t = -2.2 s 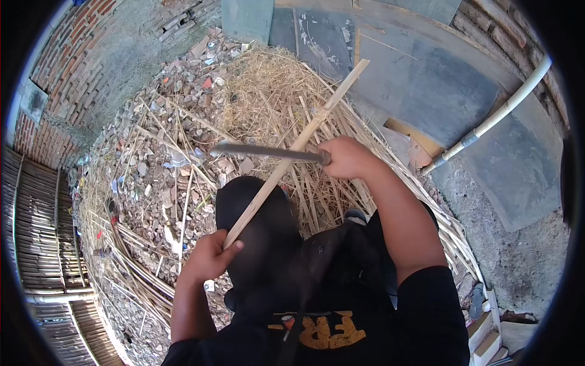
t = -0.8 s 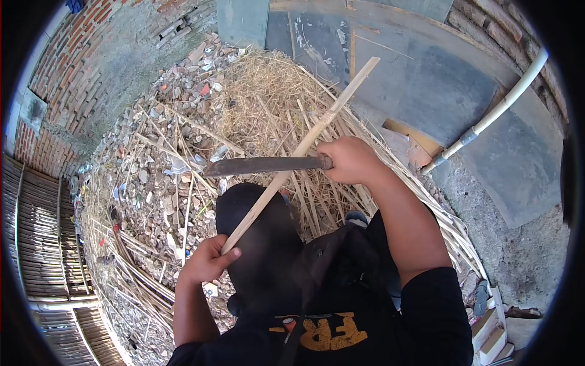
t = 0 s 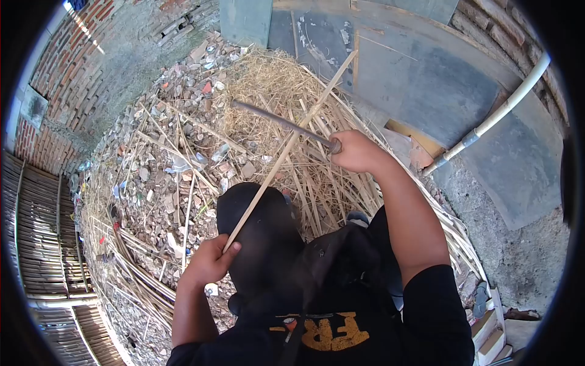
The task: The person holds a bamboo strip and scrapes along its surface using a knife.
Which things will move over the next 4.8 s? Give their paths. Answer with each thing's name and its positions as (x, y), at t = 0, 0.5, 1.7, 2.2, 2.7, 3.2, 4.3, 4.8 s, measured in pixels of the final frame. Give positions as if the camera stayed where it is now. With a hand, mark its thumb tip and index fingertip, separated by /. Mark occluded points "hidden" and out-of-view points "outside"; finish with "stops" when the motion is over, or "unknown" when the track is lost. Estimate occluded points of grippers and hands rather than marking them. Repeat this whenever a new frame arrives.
long steel knife: (287, 124) (286, 125) (287, 136) (280, 164) (286, 138) (274, 153) (265, 165) (283, 140)
right hand: (335, 158)/(333, 153) (334, 160)/(330, 153) (340, 162)/(334, 154) (340, 171)/(334, 164) (336, 169)/(330, 164) (327, 174)/(323, 171) (327, 170)/(323, 166) (340, 161)/(334, 151)

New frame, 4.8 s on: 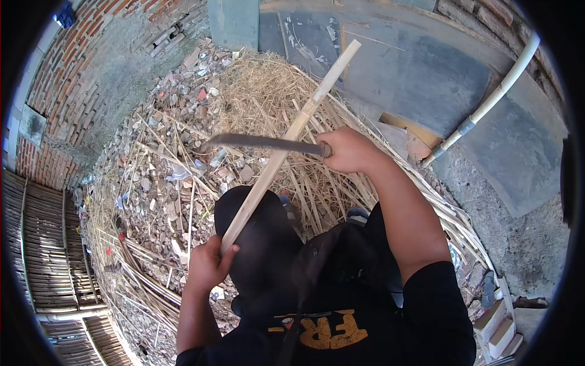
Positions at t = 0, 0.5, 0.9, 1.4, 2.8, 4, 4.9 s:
flat bamboo strip: (284, 145) (272, 162) (279, 163) (286, 168) (285, 170) (282, 166) (286, 169)
long steel knife: (271, 143) (274, 146) (282, 136) (274, 153) (282, 130) (298, 113) (307, 101)
left hand: (236, 247)/(220, 254) (225, 272)/(212, 265) (231, 260)/(221, 262) (234, 263)/(222, 271) stops
right hand: (330, 159)/(324, 149) (332, 162)/(326, 150) (333, 160)/(334, 148) (329, 171)/(329, 156) (330, 162)/(330, 152) (340, 152)/(339, 146) (350, 139)/(347, 131)

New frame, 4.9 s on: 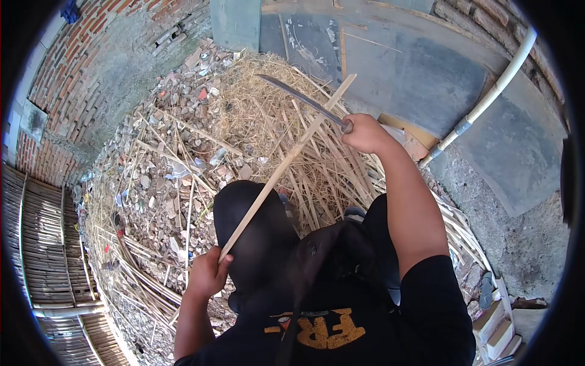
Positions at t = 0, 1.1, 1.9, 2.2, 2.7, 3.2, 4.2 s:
flat bamboo strip: (284, 165) (286, 163) (283, 163) (289, 171) (290, 174) (269, 155) (294, 173)
long steel knife: (306, 100) (306, 103) (339, 72) (295, 114) (283, 129) (279, 136) (282, 149)
left hand: (231, 255)/(220, 263) (233, 256)/(221, 263) (231, 263)/(220, 264) (227, 268)/(224, 266) (232, 264)/(226, 274) (230, 258)/(229, 263) (242, 254)/(233, 260)
right hand: (348, 137)/(344, 130) (347, 139)/(353, 132) (358, 120)/(367, 111) (343, 145)/(347, 135) (332, 153)/(335, 142) (331, 157)/(333, 148) (335, 165)/(331, 154)

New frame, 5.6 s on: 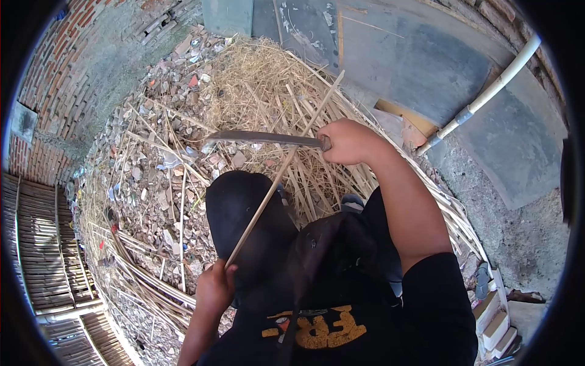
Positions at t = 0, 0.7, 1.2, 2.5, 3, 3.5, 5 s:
flat bamboo strip: (284, 167) (289, 166) (287, 164) (298, 164) (288, 154) (284, 157) (281, 157)
long steel knife: (271, 137) (271, 143) (287, 113) (304, 112) (385, 54) (274, 138) (270, 137)
left hand: (233, 267)/(226, 269) (234, 264)/(226, 265) (235, 262)/(226, 266) (234, 262)/(226, 264) (231, 259)/(224, 267) (234, 254)/(228, 262) (237, 256)/(225, 264)
right hand: (328, 154)/(326, 145) (333, 151)/(331, 141) (343, 136)/(340, 130) (361, 135)/(360, 123) (383, 92)/(393, 92) (332, 151)/(332, 139) (333, 150)/(326, 138)

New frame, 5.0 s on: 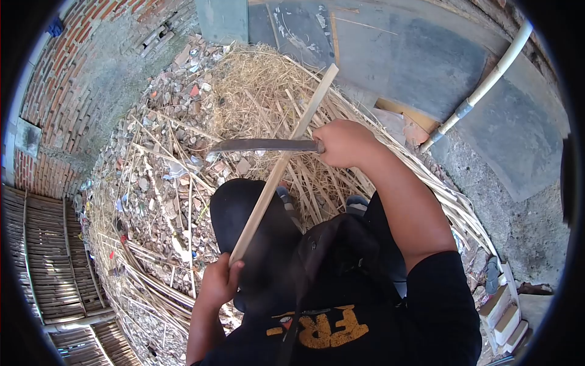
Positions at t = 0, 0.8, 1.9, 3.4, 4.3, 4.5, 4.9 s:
flat bamboo strip: (281, 163) (292, 167) (291, 161) (253, 202) (276, 198) (276, 194) (281, 190)
long steel knife: (269, 145) (292, 121) (311, 93) (312, 53) (341, 64) stops
left hand: (242, 262)/(231, 269) (242, 263)/(230, 266) (241, 263)/(230, 268) (84, 227)/(95, 188) unknown
right hand: (331, 154)/(324, 142) (347, 140)/(341, 125) (354, 126)/(355, 118) (297, 97)/(313, 98) (324, 109)/(332, 110) stops

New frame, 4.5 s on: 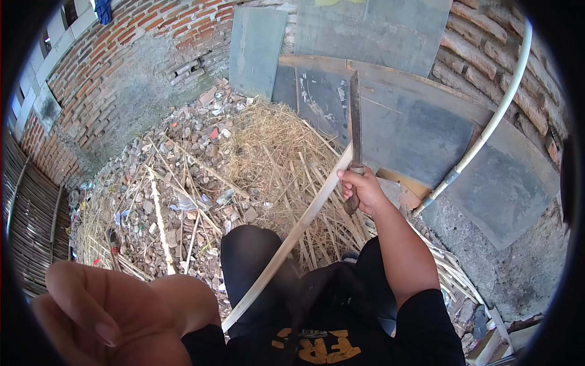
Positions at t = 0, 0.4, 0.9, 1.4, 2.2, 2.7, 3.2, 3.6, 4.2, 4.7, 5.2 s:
flat bamboo strip: (294, 236) (299, 234) (298, 234) (302, 227) (296, 227) (298, 225) (300, 227) (303, 225) (299, 232) stops
long steel knife: (356, 140) (359, 140) (348, 138) (287, 191) (301, 173) (293, 188) (298, 193) (349, 128) (303, 175) (289, 208) (299, 190)
right hand: (339, 172)/(346, 174) (341, 173)/(349, 174) (333, 179)/(336, 176) (332, 208)/(332, 203) (338, 198)/(338, 194) (335, 207)/(335, 201) (343, 202)/(341, 196) (362, 173)/(366, 164) (341, 201)/(339, 195) (334, 221)/(334, 215) (340, 211)/(340, 206)

